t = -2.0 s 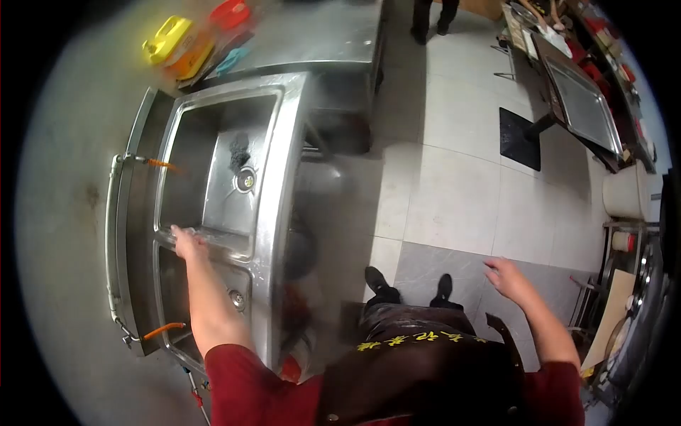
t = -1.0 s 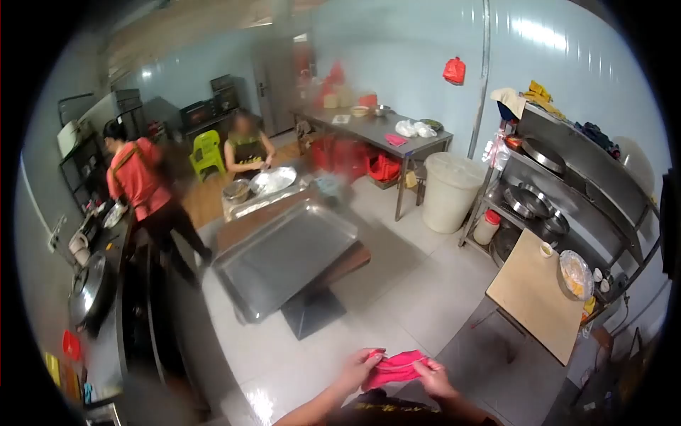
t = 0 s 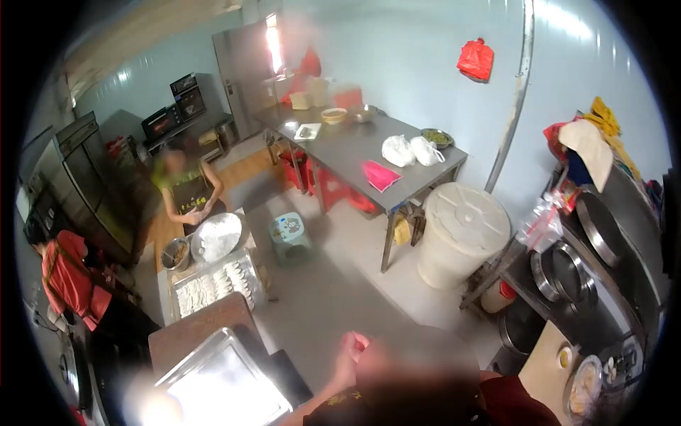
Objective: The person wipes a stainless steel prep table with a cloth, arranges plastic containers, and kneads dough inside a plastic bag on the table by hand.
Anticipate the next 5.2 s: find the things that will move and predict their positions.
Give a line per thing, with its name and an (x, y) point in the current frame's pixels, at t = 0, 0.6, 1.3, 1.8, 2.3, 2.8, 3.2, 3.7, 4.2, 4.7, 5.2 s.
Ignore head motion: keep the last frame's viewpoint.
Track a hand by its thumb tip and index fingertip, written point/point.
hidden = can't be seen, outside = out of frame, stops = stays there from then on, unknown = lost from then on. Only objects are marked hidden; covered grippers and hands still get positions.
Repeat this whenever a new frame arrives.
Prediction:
pink cloth: (359, 344) (342, 211) (351, 162) (339, 153) (327, 128) (330, 135) (331, 141) (329, 140) (319, 132) (328, 132) (324, 122)
pink cloth with pale edging: (380, 176) (380, 176) (381, 166) (356, 129) (328, 128) (334, 128) (340, 129) stops
left hand: (346, 337)/(364, 337) (336, 196)/(340, 201) (360, 167)/(360, 160) (338, 160)/(344, 155) (331, 131)/(337, 132) (326, 125)/(328, 127) (329, 130)/(330, 134) (323, 138)/(319, 135) (314, 130)/(310, 128) (332, 140)/(332, 133) (300, 127)/(301, 133)
right hand: (352, 357)/(352, 335) (396, 222)/(396, 224) (376, 173)/(379, 164) (358, 133)/(360, 133) (330, 132)/(330, 131) (340, 134)/(341, 133) (341, 141)/(342, 140) (351, 145)/(357, 144) (332, 136)/(334, 137) (332, 147)/(334, 141) (313, 129)/(315, 131)

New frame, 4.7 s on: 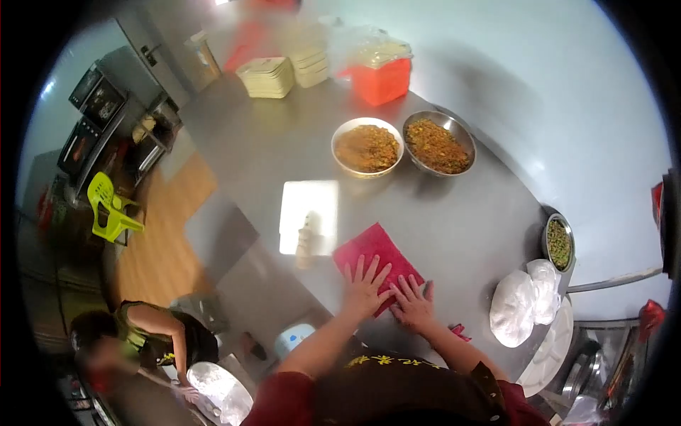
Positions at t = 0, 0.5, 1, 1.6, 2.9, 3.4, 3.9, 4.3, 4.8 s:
pink cloth with pale edging: (460, 332) (460, 332) (460, 332) (460, 332) (430, 313) (423, 351) (305, 242) (230, 126) (198, 107)
white cutting board: (309, 217) (309, 218) (289, 221) (373, 268) (377, 274) stops
cleaver with a wrapped handle: (308, 236) (308, 236) (303, 238) (394, 285) (395, 297) stops
left hand: (391, 291)/(389, 265) (296, 255)/(300, 259) (269, 257)/(277, 254) (370, 309)/(375, 304) (373, 338)/(380, 318) (430, 338)/(424, 319) (322, 247)/(318, 236) (252, 143)/(251, 133) (216, 115)/(208, 110)
right hand: (393, 310)/(394, 287) (337, 267)/(341, 256) (299, 255)/(307, 248) (402, 305)/(408, 292) (438, 321)/(432, 314) (426, 349)/(423, 334) (421, 303)/(419, 287) (300, 195)/(303, 190) (276, 64)/(286, 64)

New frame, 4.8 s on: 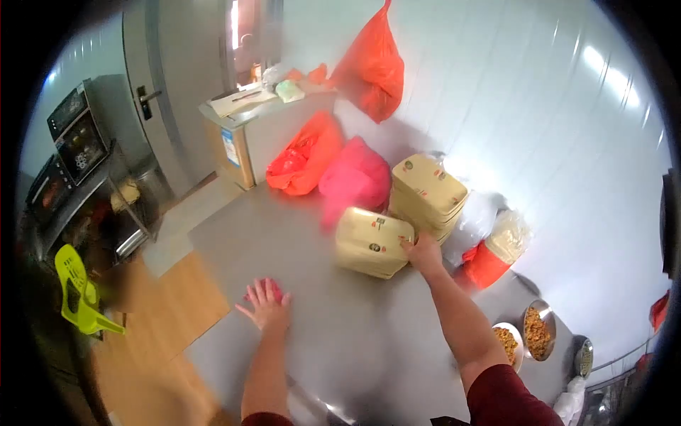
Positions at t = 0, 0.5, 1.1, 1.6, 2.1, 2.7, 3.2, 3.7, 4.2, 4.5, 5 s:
pink cloth with pale edging: (268, 292) (312, 333) (368, 375) (351, 364) outside (410, 409) outside outside outside outside (412, 419)
cream rectangular plastic tray: (430, 181) (444, 174) (384, 231) (442, 418) (521, 425) (517, 400) (513, 395) stops
larger plastic bag of dough: (560, 413) (560, 413) (560, 413) (560, 413) (560, 413) (560, 413) (560, 417) (562, 416) (559, 423) outside outside
right hand: (406, 241)/(418, 243) (474, 189)/(475, 192) (419, 236)/(429, 239) (475, 419)/(479, 414) outside (535, 417)/(529, 414) (572, 418)/(578, 416) (575, 423)/(573, 424) outside outside (560, 425)/(566, 419)

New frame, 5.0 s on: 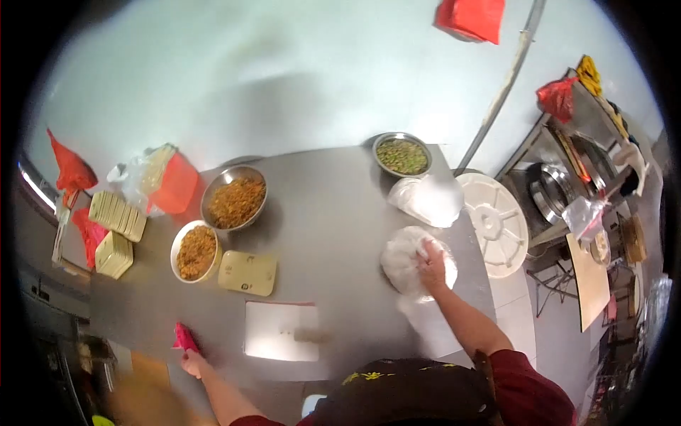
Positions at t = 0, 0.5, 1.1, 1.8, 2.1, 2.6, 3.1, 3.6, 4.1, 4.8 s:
pink cloth with pale edging: (185, 340) (213, 332) (427, 332) (439, 267) (415, 290) (459, 307) (438, 303) (435, 280) stops
larger plastic bag of dough: (418, 262) (406, 211) stops
smaller plastic bag of dough: (426, 200) (426, 200) (425, 207) (484, 281) (477, 296) (505, 317) (493, 323) (454, 313) (435, 315) (438, 329)
left hand: (188, 350)/(185, 352) (183, 342)/(186, 336) (435, 308)/(436, 318) (435, 255)/(433, 259) (405, 290)/(396, 281) (437, 302)/(432, 274) (423, 288)/(420, 280) (395, 282)/(387, 271) (424, 301)/(423, 285) (451, 303)/(449, 302)
right hand: (414, 257)/(424, 243) (458, 207)/(455, 207) (437, 194)/(441, 196) (499, 270)/(500, 275) (490, 304)/(493, 301) (515, 322)/(517, 320) (503, 333)/(509, 329) (459, 337)/(467, 324) (438, 329)/(444, 327) (426, 333)/(437, 336)

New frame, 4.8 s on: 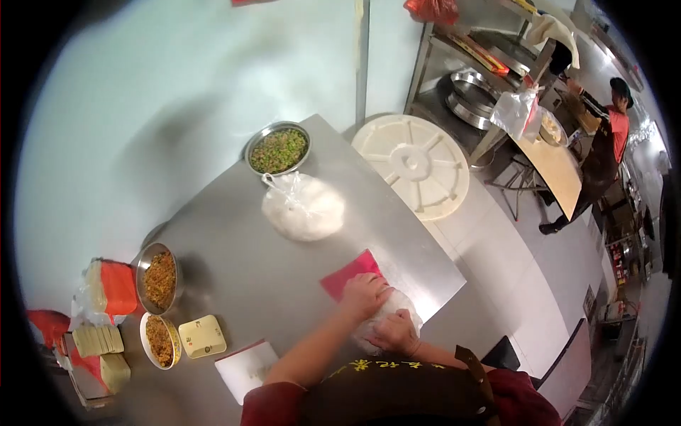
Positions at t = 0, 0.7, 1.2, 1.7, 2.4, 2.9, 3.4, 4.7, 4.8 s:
smaller plastic bag of dough: (385, 318) (385, 296) (393, 290) (384, 298) (385, 301) (396, 301) (392, 310) (394, 294) (395, 295)
left hand: (386, 288)/(384, 286) (359, 268)/(356, 267) (369, 273)/(363, 271) (347, 290)/(342, 283) (374, 276)/(369, 262) (375, 258)/(368, 267) (360, 282)/(361, 266) (375, 257)/(369, 263) (374, 257)/(367, 264)
right hand: (367, 334)/(380, 333) (369, 293)/(388, 291) (366, 309)/(379, 310) (385, 316)/(393, 286) (381, 297)/(386, 287) (408, 264)/(400, 268) (424, 267)/(419, 276) (406, 242)/(404, 262) (404, 238)/(403, 255)

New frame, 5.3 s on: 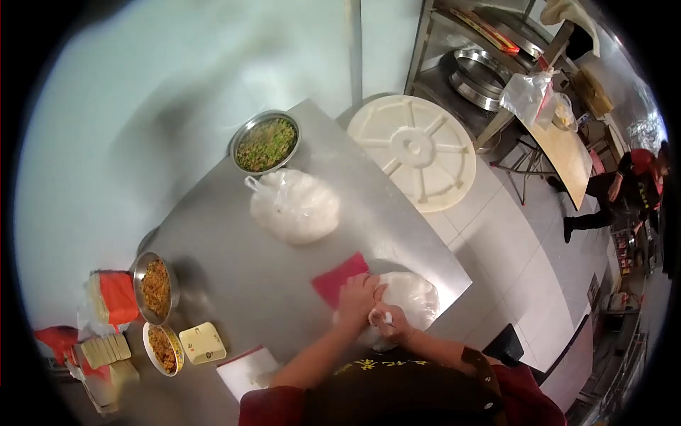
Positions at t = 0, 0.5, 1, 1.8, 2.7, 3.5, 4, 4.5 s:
smaller plastic bag of dough: (398, 307) (389, 305) (392, 300) (384, 307) (398, 311) (386, 295) (395, 302) (392, 283)
left hand: (384, 287)/(374, 278) (349, 293)/(344, 294) (376, 278)/(369, 272) (401, 274)/(392, 267) (371, 274)/(362, 273) (376, 304)/(359, 287) (398, 290)/(395, 263) (409, 246)/(400, 239)
right hand: (370, 316)/(374, 321) (360, 347)/(363, 341) (365, 314)/(369, 319) (399, 295)/(399, 305) (378, 281)/(379, 289) (399, 277)/(394, 282) (408, 258)/(410, 275) (419, 250)/(418, 265)

